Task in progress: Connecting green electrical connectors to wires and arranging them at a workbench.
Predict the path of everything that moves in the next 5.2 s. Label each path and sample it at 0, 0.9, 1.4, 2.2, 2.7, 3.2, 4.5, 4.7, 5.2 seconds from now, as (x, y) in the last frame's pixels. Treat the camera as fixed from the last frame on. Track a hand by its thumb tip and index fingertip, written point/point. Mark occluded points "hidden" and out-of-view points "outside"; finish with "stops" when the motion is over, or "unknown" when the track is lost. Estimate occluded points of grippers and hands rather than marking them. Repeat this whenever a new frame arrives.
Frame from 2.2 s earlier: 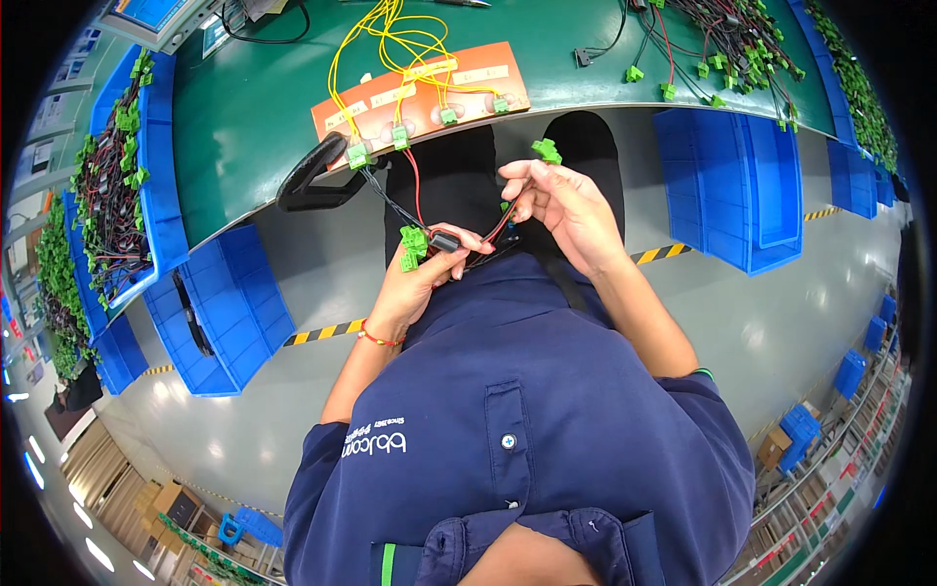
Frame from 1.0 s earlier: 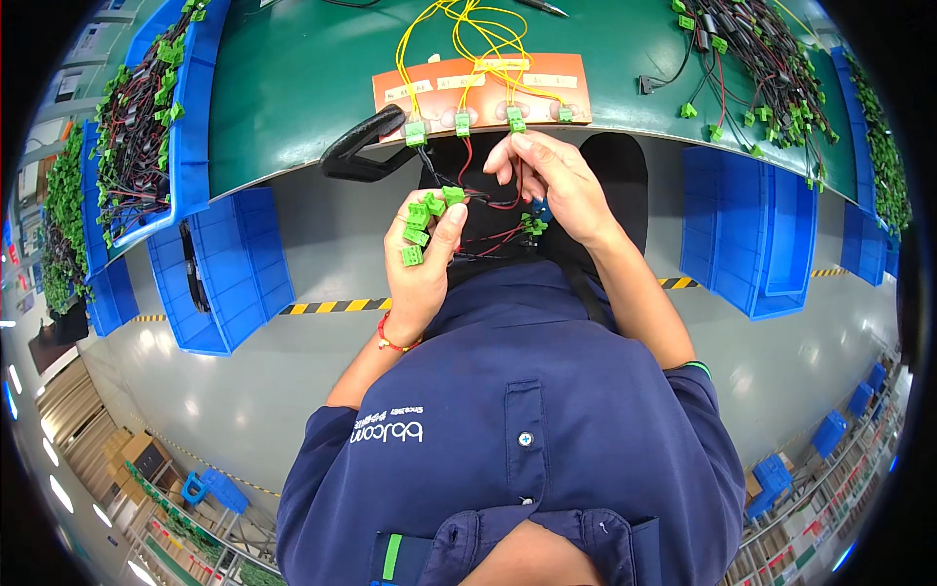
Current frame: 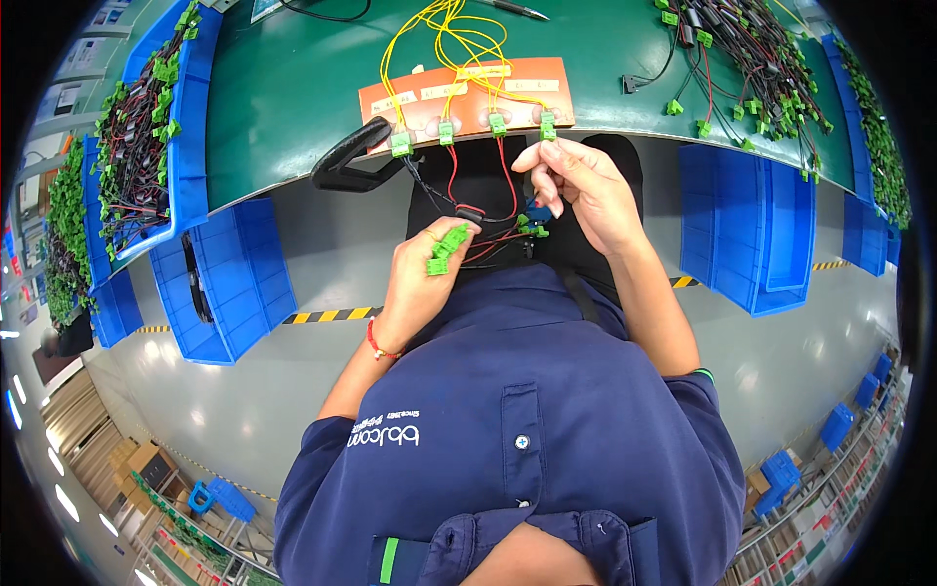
red and black wire harness with green connectors: (470, 212) (473, 206) (471, 193) (469, 198) (465, 171) (482, 226) hidden hidden hidden
bunch of wires with green connectors: (448, 249) (484, 276) (490, 270) (450, 249) (377, 200) (410, 183) hidden hidden hidden
left hand: (469, 241)/(473, 229) (510, 277)/(520, 268) (518, 272)/(527, 264) (480, 240)/(495, 240) (386, 176)/(412, 162) (442, 163)/(468, 184) (147, 204)/(137, 154) (167, 206)/(156, 171) (216, 232)/(211, 203)
right hand: (548, 146)/(519, 167) (551, 147)/(526, 165) (554, 140)/(522, 149) (601, 212)/(576, 224) (644, 202)/(624, 220) (514, 179)/(492, 204) (745, 143)/(732, 124) (715, 61)/(712, 45) (674, 40)/(688, 28)

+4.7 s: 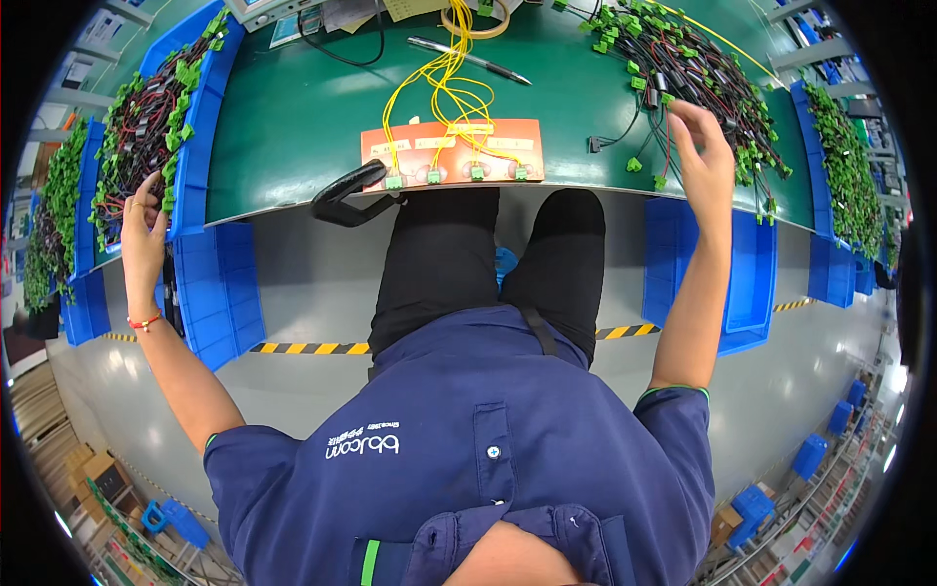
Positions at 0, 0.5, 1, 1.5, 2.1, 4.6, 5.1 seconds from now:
wire harness with green connectors and black plug: (650, 97) (665, 106) (722, 126) (658, 119) (645, 131) stops
red and black wire harness with green connectors: hidden hidden hidden hidden (728, 126) hidden (504, 274)
left hand: (162, 212)/(157, 175) (214, 245)/(213, 216) (359, 226)/(370, 206) (464, 248)/(484, 235) (466, 253)/(481, 242) (540, 272)/(557, 276) (486, 236)/(513, 229)
right hand: (674, 120)/(673, 106) (641, 102)/(654, 90) (730, 94)/(735, 85) (646, 108)/(640, 101) (727, 129)/(722, 103) unknown

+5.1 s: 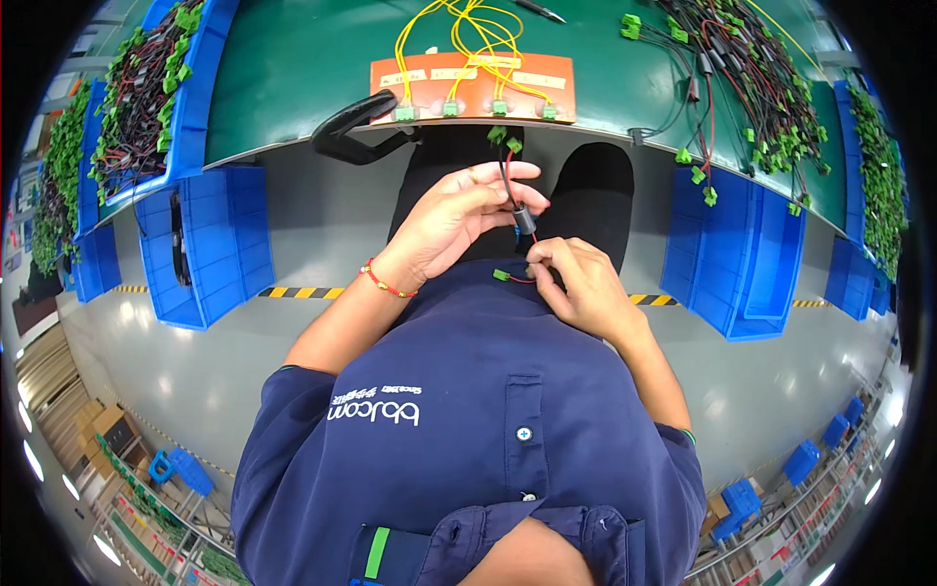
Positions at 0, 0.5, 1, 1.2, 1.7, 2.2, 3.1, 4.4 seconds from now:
red and black wire harness with green connectors: (524, 221) (494, 239) (478, 199) (462, 205) (459, 183) (456, 177) (451, 187) (499, 186)
left hand: (506, 177)/(537, 173) (480, 197)/(504, 205) (450, 183)/(459, 150) (442, 186)/(457, 167) (417, 164)/(435, 169) (418, 151)/(441, 149) (419, 135)/(440, 136) (487, 221)/(475, 158)
right hand: (538, 268)/(540, 258) (500, 161)/(480, 152) (467, 183)/(446, 168) (455, 186)/(433, 157) (491, 126)/(467, 115) (493, 150)/(465, 133) (474, 124)/(447, 147) (532, 216)/(517, 181)

